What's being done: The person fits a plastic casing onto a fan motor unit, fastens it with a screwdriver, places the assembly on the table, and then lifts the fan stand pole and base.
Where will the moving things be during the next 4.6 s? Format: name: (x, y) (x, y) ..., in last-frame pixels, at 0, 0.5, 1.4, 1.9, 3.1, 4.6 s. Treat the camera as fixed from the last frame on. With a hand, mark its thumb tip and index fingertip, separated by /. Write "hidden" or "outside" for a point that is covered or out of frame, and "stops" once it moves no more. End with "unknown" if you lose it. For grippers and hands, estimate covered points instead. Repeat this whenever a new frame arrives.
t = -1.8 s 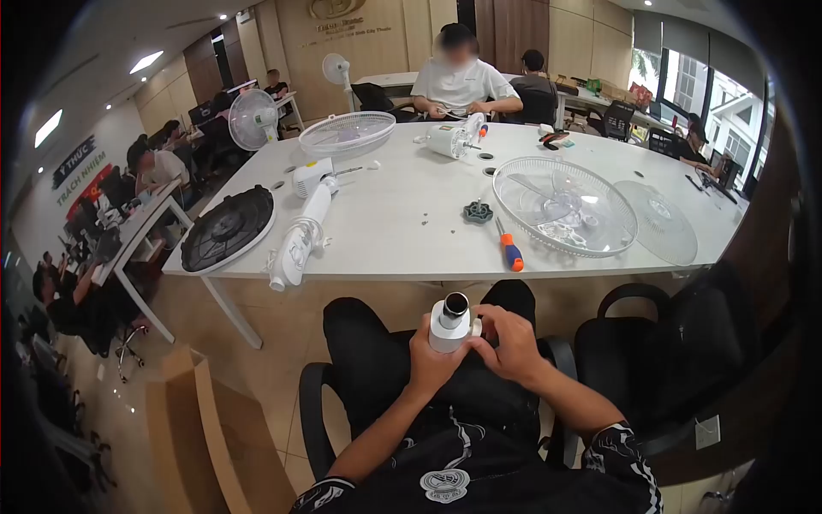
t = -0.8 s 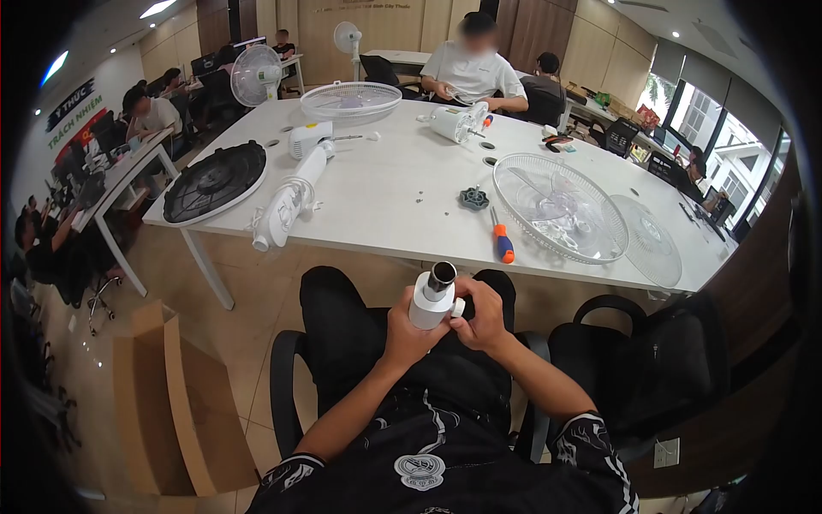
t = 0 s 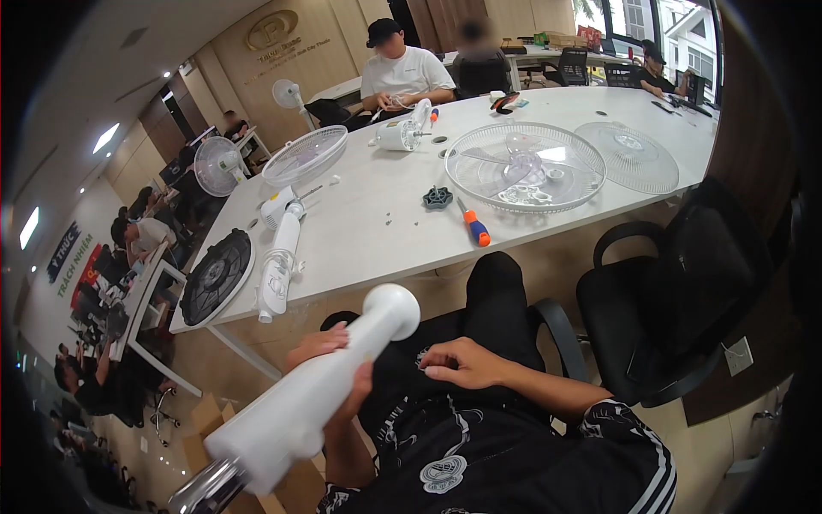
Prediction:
white fan stand pole: (321, 383) (342, 325) (362, 304) (335, 255) (328, 231) (328, 231)
white fan motor unit with neck and cord: (284, 240) (284, 240) (284, 240) (284, 240) (284, 240) (276, 224)
left hand: (368, 366)/(328, 345) (371, 303)/(345, 294) (365, 299)/(334, 283) (349, 326)/(334, 312) (286, 301)/(277, 300) (288, 228)/(270, 217)
right hand: (426, 374)/(424, 366) (397, 407)/(379, 405) (367, 362)/(367, 377) (334, 304)/(336, 317) (371, 293)/(380, 311) (418, 309)/(422, 315)

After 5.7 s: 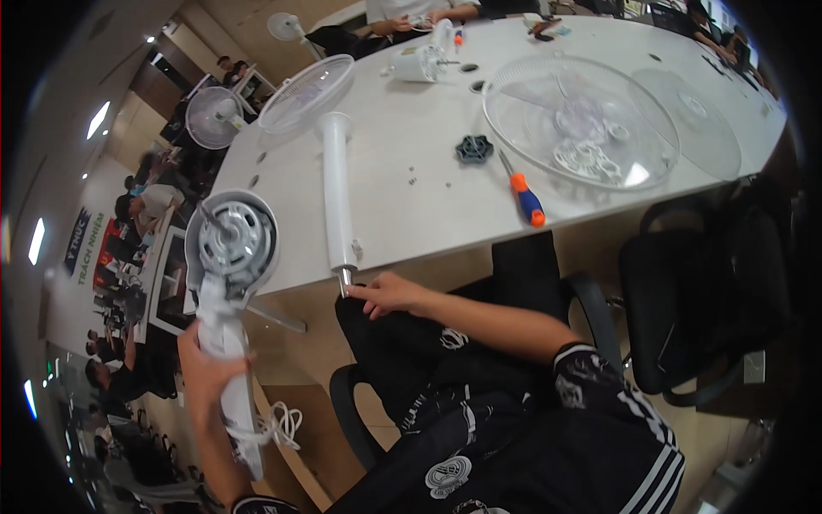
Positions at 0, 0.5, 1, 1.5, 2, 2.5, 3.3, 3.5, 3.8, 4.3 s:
white fan motor unit with neck and cord: (225, 321) (420, 410) (419, 339) (424, 318) (446, 314) (487, 319) (503, 322) (503, 320) (494, 321) (493, 310)
left hand: (248, 355)/(216, 324) (415, 451)/(415, 404) (413, 364)/(420, 336) (419, 343)/(429, 315) (439, 344)/(453, 310) (479, 345)/(507, 307) (542, 354)/(544, 289) (543, 354)/(545, 288) (545, 360)/(544, 291) (534, 346)/(525, 287)
right hand: (345, 286)/(364, 306) (519, 421)/(482, 351) (492, 349)/(475, 288) (490, 339)/(479, 284) (508, 295)/(517, 276) (560, 304)/(571, 289) (571, 348)/(571, 278) (577, 351)/(571, 278) (600, 337)/(579, 274) (583, 113)/(589, 110)

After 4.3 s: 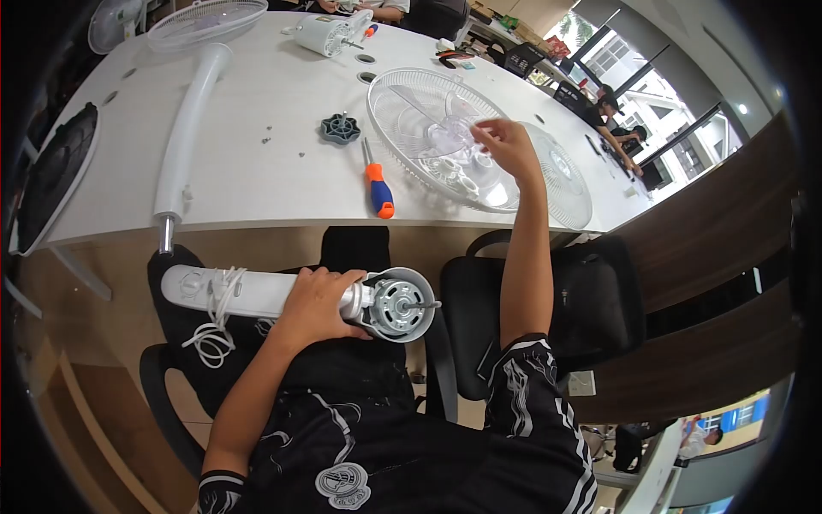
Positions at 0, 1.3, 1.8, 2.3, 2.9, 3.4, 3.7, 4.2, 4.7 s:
white fan motor unit with neck and cord: (321, 297) (322, 322) (322, 306) stops
round white slotted plastic casing: (444, 171) (444, 171) (444, 171) (444, 171) (444, 171) (444, 171) (451, 172) (474, 171) (502, 166)
left hand: (369, 338)/(363, 276) (354, 348)/(372, 305) (349, 342)/(367, 285) (342, 281)/(342, 238) (371, 187)/(368, 175) (346, 239)/(344, 229) (348, 273)/(348, 260) (339, 269)/(340, 257) (348, 281)/(351, 264)
right hand: (471, 129)/(475, 130) (414, 254)/(418, 226) (407, 251)/(410, 229) (440, 238)/(441, 222) (517, 193)/(519, 193) (446, 172)/(456, 164) (450, 171)/(454, 160) (460, 170)/(449, 160) (505, 161)/(489, 148)

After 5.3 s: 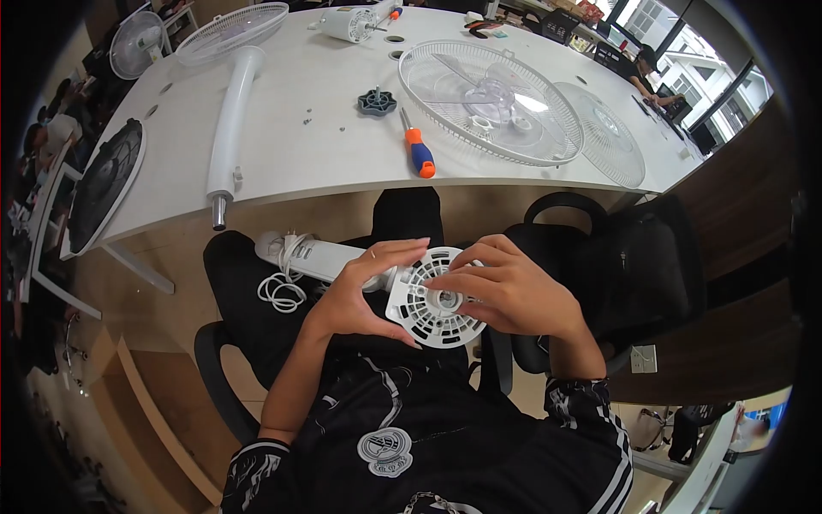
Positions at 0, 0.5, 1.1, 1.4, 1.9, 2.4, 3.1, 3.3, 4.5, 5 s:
orange and blue screwdriver: (415, 137) (415, 137) (415, 137) (415, 137) (415, 137) (415, 137) (415, 137) (415, 137) (405, 215) (404, 216)
small metal screw: (342, 128) (342, 128) (342, 128) (342, 128) (342, 128) (342, 128) hidden hidden (320, 182) (323, 186)
left hand: (411, 344)/(426, 250) (404, 328)/(428, 249) (400, 322)/(427, 252) (401, 319)/(420, 250) (411, 320)/(426, 255) (397, 327)/(408, 238) (343, 131)/(340, 124) (345, 131)/(341, 130) (304, 175)/(317, 177) (306, 177)/(318, 176)
right hand: (462, 313)/(432, 284) (456, 309)/(438, 280) (442, 343)/(446, 256) (443, 339)/(445, 252) (442, 338)/(456, 250) (468, 346)/(462, 240) (471, 259)/(475, 193) (441, 187)/(455, 165) (436, 242)/(428, 214) (435, 239)/(423, 217)

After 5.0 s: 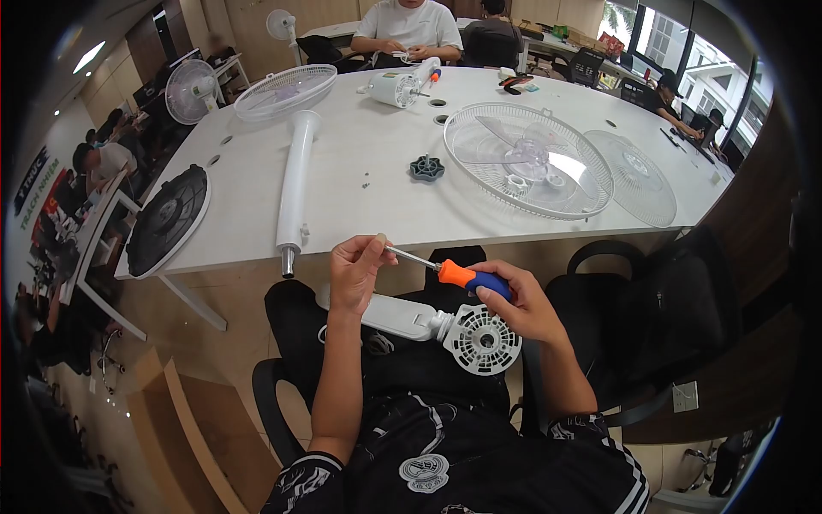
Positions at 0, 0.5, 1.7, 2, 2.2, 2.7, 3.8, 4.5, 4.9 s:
white fan motor unit with neck and cord: (419, 321) (419, 321) (423, 322) (423, 322) (424, 322) (424, 323) (427, 325) (433, 308) (433, 310)
round white slotted plastic casing: (484, 339) (484, 339) (482, 337) (480, 338) (482, 340) (483, 343) (485, 344) (492, 318) (492, 322)
orange and blue screwdriver: (453, 272) (448, 269) (379, 312) (383, 319) (388, 326) (391, 329) (393, 332) (397, 324) (409, 311)
small metal screw: (385, 247) (384, 197) (439, 269) (459, 305) (460, 330) (460, 339) (458, 343) (463, 334) (469, 321)
left hand: (372, 239)/(381, 238) (469, 288)/(474, 261) (378, 327)/(360, 315) (369, 327)/(354, 308) (366, 325)/(352, 302) (372, 325)/(356, 302) (374, 328)/(356, 303) (377, 318)/(361, 294) (392, 307)/(375, 282)
right hand: (478, 292)/(468, 273) (479, 291)/(460, 280) (468, 366)/(507, 305) (473, 369)/(491, 303) (478, 371)/(489, 304) (485, 375)/(485, 307) (490, 373)/(491, 328) (492, 351)/(497, 296) (496, 356)/(497, 300)

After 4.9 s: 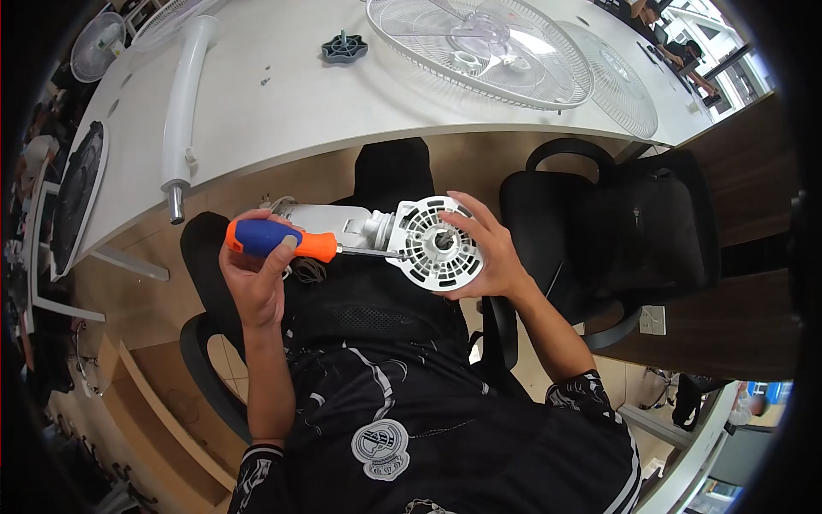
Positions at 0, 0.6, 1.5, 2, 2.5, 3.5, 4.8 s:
white fan motor unit with neck and cord: (360, 229) (362, 226) (361, 220) (362, 229) (362, 230) (358, 228) (336, 224)
orange and blue screwdriver: (317, 245) (327, 227) (329, 219) (346, 210) (350, 208) (396, 188) (412, 188)
small metal screw: (402, 256) (411, 235) (411, 229) hidden hidden hidden hidden
left hand: (290, 245)/(265, 212) (302, 229)/(271, 191) (304, 219)/(276, 183) (329, 214)/(301, 168) (338, 214)/(312, 165) (408, 211)/(399, 139) (424, 153)/(437, 129)

